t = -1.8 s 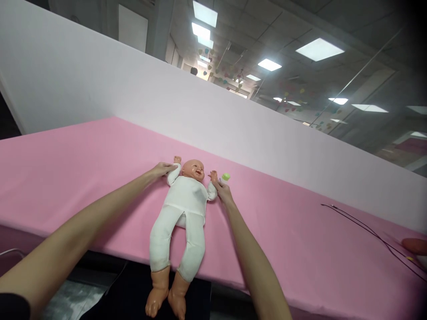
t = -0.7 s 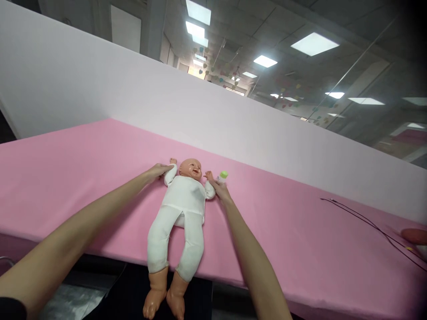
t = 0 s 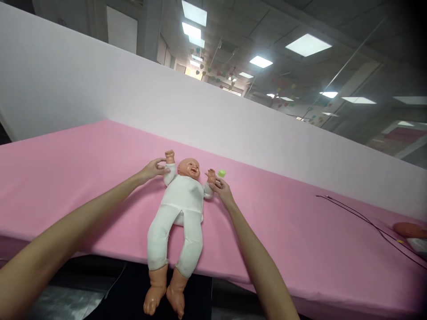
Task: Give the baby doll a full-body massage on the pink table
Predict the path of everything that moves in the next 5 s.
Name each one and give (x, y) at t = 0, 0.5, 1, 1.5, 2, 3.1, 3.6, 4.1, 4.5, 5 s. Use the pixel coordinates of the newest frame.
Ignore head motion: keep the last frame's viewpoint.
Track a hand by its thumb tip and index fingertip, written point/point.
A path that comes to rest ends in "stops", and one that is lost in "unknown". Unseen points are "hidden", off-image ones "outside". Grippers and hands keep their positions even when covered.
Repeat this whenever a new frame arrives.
left hand: (171, 172)/(172, 164) (176, 168)/(172, 171) (158, 198)/(166, 196) (148, 172)/(139, 173) (187, 170)/(184, 165) (206, 161)/(225, 171) (186, 160)/(208, 170) unknown
right hand: (209, 184)/(209, 180) (207, 178)/(206, 178) (207, 213)/(204, 205) (229, 193)/(230, 201) (230, 186)/(231, 185) (208, 170)/(211, 161) (186, 179)/(194, 164) (188, 200)/(191, 187) (187, 190)/(191, 179) (185, 205)/(187, 190)

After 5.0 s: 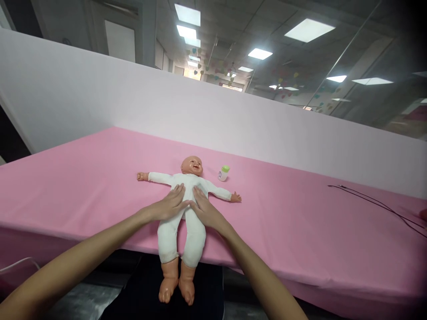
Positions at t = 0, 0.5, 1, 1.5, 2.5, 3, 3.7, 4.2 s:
left hand: (191, 201)/(187, 188) (183, 187)/(177, 178) (198, 189)/(192, 179) (188, 199)/(184, 188) (195, 188)/(191, 178) (159, 285)/(166, 268) (164, 200)/(167, 203) (146, 240)/(153, 235)
right hand: (190, 200)/(192, 187) (197, 187)/(203, 181) (189, 191)/(190, 179) (193, 202)/(197, 190) (189, 189)/(190, 178) (234, 194)/(237, 201) (214, 174)/(215, 180) (223, 173)/(227, 178)

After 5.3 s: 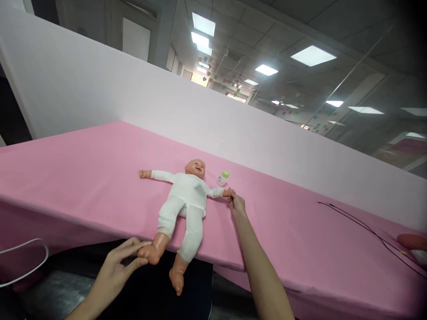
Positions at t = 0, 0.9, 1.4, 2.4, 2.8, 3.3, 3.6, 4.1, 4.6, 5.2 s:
left hand: (149, 253)/(153, 250) (155, 243)/(158, 239) (171, 210)/(172, 207) (153, 240)/(155, 235) (161, 212)/(163, 209) (143, 238)/(146, 230) (146, 240)/(150, 231) (163, 211)/(165, 207) (140, 277)/(144, 259) (159, 177)/(153, 177)
right hand: (228, 185)/(230, 192) (229, 183)/(231, 191) (219, 178)/(220, 185) (228, 182)/(230, 190) (222, 178)/(222, 184) (229, 185)/(230, 192) (229, 181)/(229, 187) (222, 180)/(222, 186) (229, 192)/(232, 194) (188, 265)/(169, 258)

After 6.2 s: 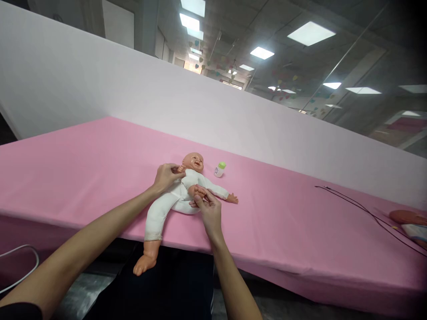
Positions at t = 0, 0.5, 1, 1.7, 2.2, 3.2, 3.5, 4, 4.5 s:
left hand: (187, 174)/(184, 173) (161, 159)/(156, 161) (181, 170)/(177, 170) (189, 171)/(187, 170) (153, 158)/(148, 161) (171, 160)/(168, 158) (185, 174)/(185, 171) (166, 161)/(162, 162) (169, 163)/(165, 165)
right hand: (195, 192)/(196, 183) (197, 262)/(202, 247) (204, 210)/(205, 198) (195, 193)/(197, 185) (197, 272)/(198, 256) (202, 235)/(203, 220) (190, 198)/(191, 188) (195, 251)/(197, 235) (197, 231)/(198, 220)

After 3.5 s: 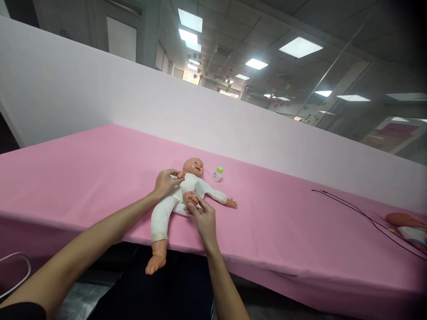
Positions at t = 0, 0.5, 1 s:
left hand: (185, 178)/(185, 175) (167, 166)/(163, 167) (170, 168)/(166, 169)
right hand: (190, 200)/(191, 191) (195, 251)/(197, 236) (197, 231)/(198, 221)

